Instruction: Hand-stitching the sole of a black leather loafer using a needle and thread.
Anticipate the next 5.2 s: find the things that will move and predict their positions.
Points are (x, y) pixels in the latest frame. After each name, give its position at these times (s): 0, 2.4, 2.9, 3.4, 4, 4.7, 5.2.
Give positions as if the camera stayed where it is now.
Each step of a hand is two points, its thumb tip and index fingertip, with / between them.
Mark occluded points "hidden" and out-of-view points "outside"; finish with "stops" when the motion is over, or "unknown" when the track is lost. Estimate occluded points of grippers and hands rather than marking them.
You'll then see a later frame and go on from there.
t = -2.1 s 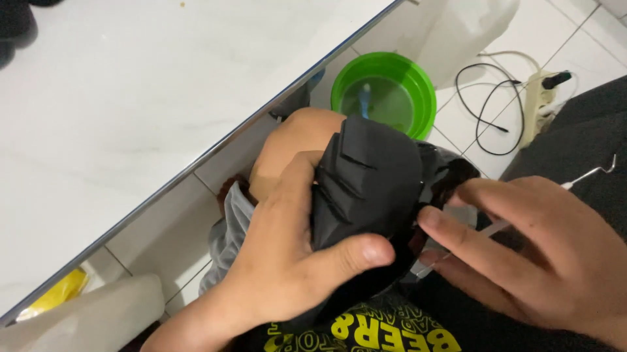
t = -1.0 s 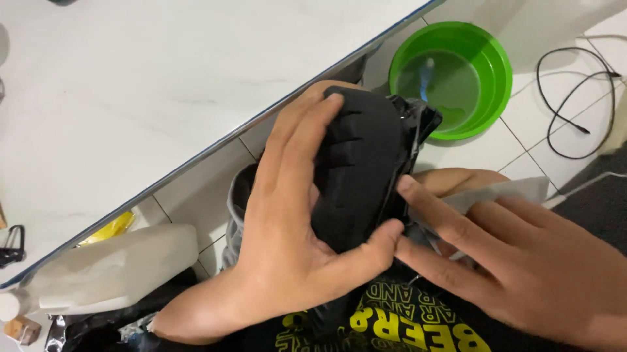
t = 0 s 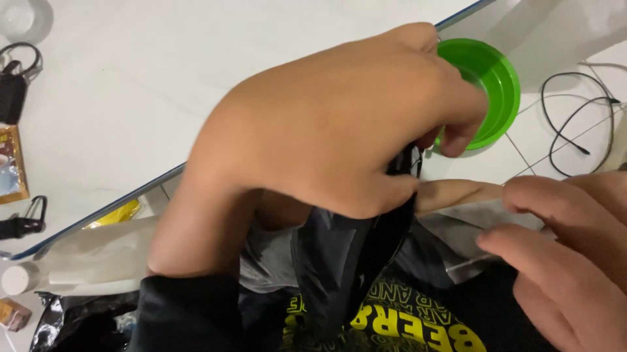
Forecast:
black patent leather loafer: (358, 230) (399, 190) stops
hooked metal pick with white handle: (509, 249) hidden hidden (498, 187) (498, 188) (494, 193) (495, 192)
left hand: (431, 187)/(436, 162) (447, 116)/(457, 125) stops

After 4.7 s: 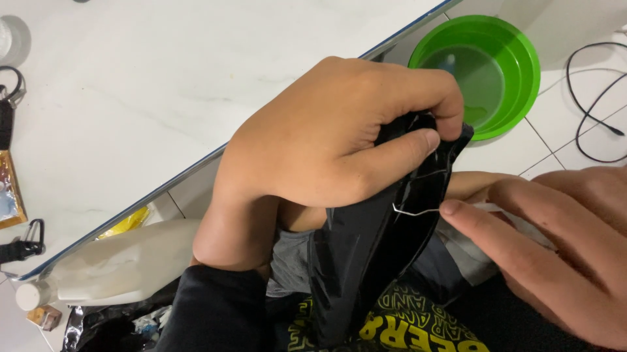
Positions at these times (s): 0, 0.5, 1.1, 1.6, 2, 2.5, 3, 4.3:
hooked metal pick with white handle: (500, 208) (498, 210) (496, 213) (495, 215) (470, 235) (468, 237) (476, 231) (469, 238)
right hand: (497, 238)/(451, 198) (490, 243)/(442, 204) (496, 239)/(443, 202) (489, 240)/(440, 207) (459, 275)/(418, 236) (459, 271)/(416, 236) (461, 271)/(420, 233) (457, 275)/(418, 239)

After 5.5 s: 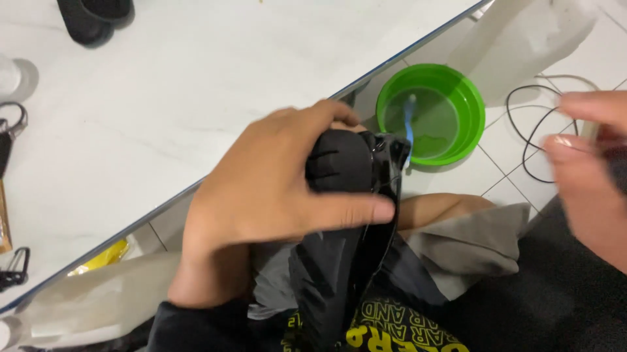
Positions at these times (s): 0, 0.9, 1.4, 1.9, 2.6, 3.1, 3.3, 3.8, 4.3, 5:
black patent leather loafer: (348, 235) (603, 200) (554, 144) (545, 139) (532, 136) (515, 133) (517, 133) (522, 129) (574, 134) (539, 171)
hooked metal pick with white handle: (602, 145) outside outside outside outside outside outside outside outside outside
left hand: (384, 206)/(364, 133) (616, 303)/(618, 197) (551, 223)/(525, 152) (532, 208)/(489, 144) (524, 204)/(473, 137) (508, 200)/(476, 143) (512, 200)/(521, 143) (516, 200)/(546, 140) (533, 199)/(478, 68) (493, 155)/(526, 151)
right hand: (568, 121)/(573, 92) outside (602, 166)/outside (562, 171)/(625, 47) (551, 163)/(608, 62) (584, 141)/(585, 42) (570, 134)/(578, 54) (570, 125)/(591, 56) outside (588, 343)/(530, 293)

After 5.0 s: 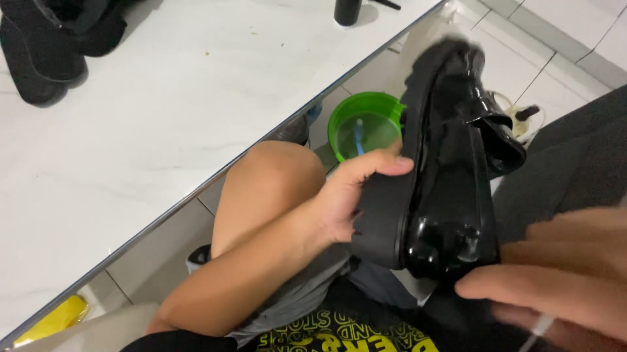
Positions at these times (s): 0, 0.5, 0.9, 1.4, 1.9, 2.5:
black patent leather loafer: (441, 166) (463, 149) (449, 147) (429, 136) stops
hooked metal pick with white handle: (543, 180) (529, 223) (511, 224) (535, 190) (517, 182) (518, 182)
left hand: (405, 158)/(430, 152) (413, 228)/(409, 95) (404, 213)/(398, 93) (407, 194)/(364, 79) (409, 197)/(364, 78) (411, 198)/(367, 78)
right hand: (508, 302)/(460, 269) (504, 239)/(484, 201) (528, 244)/(490, 222) (534, 230)/(475, 175) (506, 216)/(452, 168) (507, 227)/(452, 171)

